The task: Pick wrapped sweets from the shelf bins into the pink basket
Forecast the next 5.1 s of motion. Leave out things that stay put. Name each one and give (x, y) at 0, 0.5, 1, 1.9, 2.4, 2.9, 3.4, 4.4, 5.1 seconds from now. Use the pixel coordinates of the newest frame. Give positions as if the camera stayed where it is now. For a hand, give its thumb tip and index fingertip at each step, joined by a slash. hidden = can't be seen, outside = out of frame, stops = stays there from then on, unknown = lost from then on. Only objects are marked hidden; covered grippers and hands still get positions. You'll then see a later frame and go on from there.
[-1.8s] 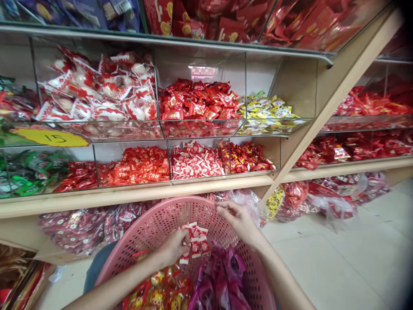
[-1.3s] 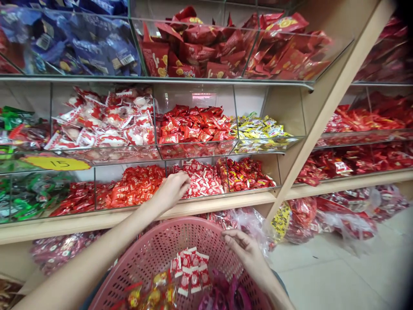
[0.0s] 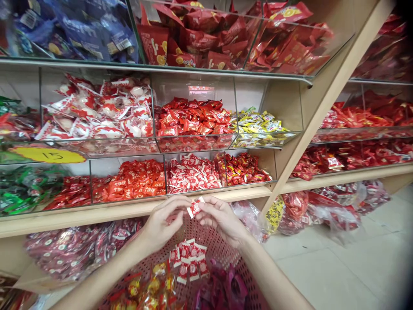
small red and white wrapped sweet: (194, 208) (184, 222) (182, 244) hidden hidden hidden hidden hidden hidden
small red and white wrapped sweet: hidden hidden hidden hidden (194, 207) (194, 225) (193, 249) hidden hidden
left hand: (184, 213)/(192, 207) (182, 226)/(178, 218) (182, 245)/(183, 246) (192, 174)/(190, 171) (192, 211)/(192, 202) (177, 215)/(190, 208) (177, 220)/(188, 215) (179, 223)/(186, 213) (179, 224)/(186, 213)
right hand: (198, 205)/(196, 204) (198, 209)/(200, 208) (205, 206)/(204, 205) (209, 206)/(208, 206) (207, 203)/(202, 200) (195, 222)/(195, 218) (198, 259)/(196, 254) unknown

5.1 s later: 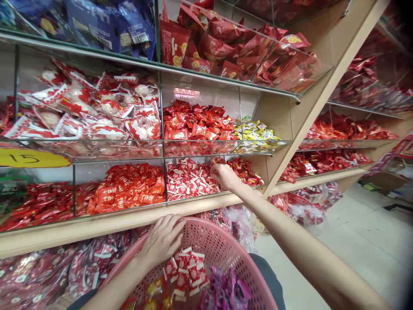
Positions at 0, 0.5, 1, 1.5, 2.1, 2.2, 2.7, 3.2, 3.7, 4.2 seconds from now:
small red and white wrapped sweet: hidden (213, 170) (199, 247) hidden hidden hidden hidden hidden hidden hidden
small red and white wrapped sweet: hidden hidden hidden hidden hidden hidden (200, 195) (190, 221) (194, 225) (195, 225)
left hand: (179, 234)/(186, 222) (178, 234)/(187, 222) (178, 235)/(188, 222) (178, 234)/(188, 221) (177, 234)/(187, 222) (177, 234)/(187, 222) (179, 230)/(187, 223) (184, 230)/(187, 232) (186, 231)/(189, 236) (188, 229)/(188, 237)
right hand: (212, 175)/(211, 175) (213, 172)/(211, 176) (206, 240)/(200, 246) unknown

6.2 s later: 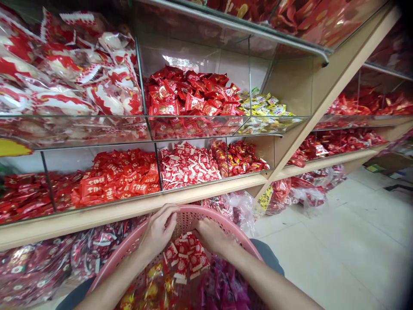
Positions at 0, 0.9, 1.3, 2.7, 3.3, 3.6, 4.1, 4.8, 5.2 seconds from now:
small red and white wrapped sweet: hidden hidden hidden (187, 219) (184, 212) (188, 210) (188, 215) (185, 225) (184, 225)
left hand: (176, 214)/(182, 213) (176, 215)/(182, 214) (178, 216)/(183, 217) (189, 233)/(182, 202) (182, 219)/(178, 198) (180, 216)/(178, 198) (182, 213)/(183, 215) (183, 215)/(184, 219) (182, 213)/(182, 221)
right hand: (198, 230)/(195, 234) (203, 177)/(205, 181) unknown

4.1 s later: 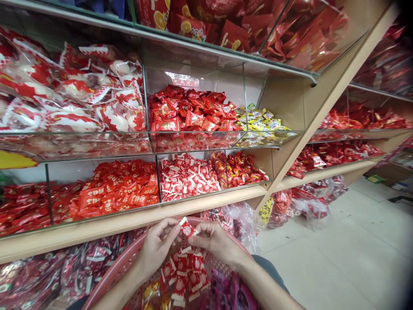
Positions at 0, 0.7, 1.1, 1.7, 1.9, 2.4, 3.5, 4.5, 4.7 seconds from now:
small red and white wrapped sweet: (187, 228) (184, 239) (182, 239) (183, 240) (184, 241) (185, 234) (187, 238) (190, 243) (187, 249)
left hand: (180, 226)/(182, 228) (182, 228)/(183, 232) (181, 226)/(181, 234) (182, 228)/(182, 237) (184, 230)/(184, 239) (177, 227)/(185, 219) (185, 233)/(184, 240) (184, 230)/(191, 226) (184, 231)/(190, 227)
right hand: (189, 239)/(194, 243) (185, 250)/(189, 255) (182, 250)/(187, 255) (184, 244)/(184, 246) (184, 244)/(186, 247) (190, 235)/(189, 242) (188, 250)/(187, 248) (191, 243)/(188, 238) (188, 250)/(190, 242)

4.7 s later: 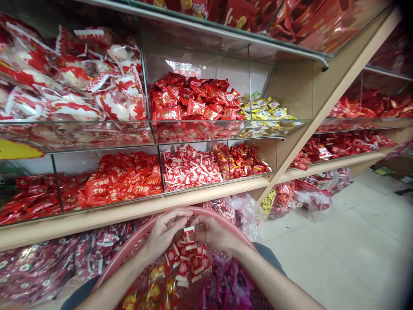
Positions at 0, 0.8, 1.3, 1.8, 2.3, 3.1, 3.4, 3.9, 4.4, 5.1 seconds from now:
small red and white wrapped sweet: hidden hidden hidden hidden (189, 211) (187, 219) (188, 220) (186, 224) (191, 220) (197, 220)
left hand: (187, 219)/(192, 216) (181, 237)/(176, 246) (184, 239)/(175, 248) (187, 237)/(177, 248) (185, 214)/(191, 220) (179, 220)/(189, 204) (179, 215)/(184, 211) (183, 216)/(185, 222) (185, 219)/(185, 226) (187, 221)/(187, 231)
right hand: (190, 237)/(192, 230) (192, 235)/(189, 231) (210, 158)/(208, 158) unknown

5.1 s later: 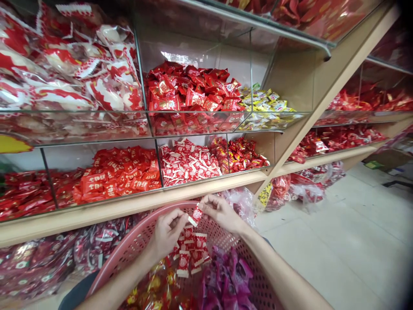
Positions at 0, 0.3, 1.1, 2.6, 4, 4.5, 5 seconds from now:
small red and white wrapped sweet: (196, 214) (188, 232) hidden hidden hidden hidden hidden
small red and white wrapped sweet: hidden hidden hidden (186, 207) (198, 238) (197, 234) hidden
left hand: (186, 216)/(186, 225) (171, 205)/(176, 213) (168, 206)/(173, 215) (178, 204)/(180, 209) (179, 208)/(181, 202) (179, 209)/(183, 204) (180, 211)/(185, 209)
right hand: (198, 206)/(201, 211) (188, 225)/(189, 230) (181, 215)/(179, 216) (191, 207)/(196, 214) (202, 231)/(195, 235) (203, 230)/(194, 230) (204, 233)/(193, 227)

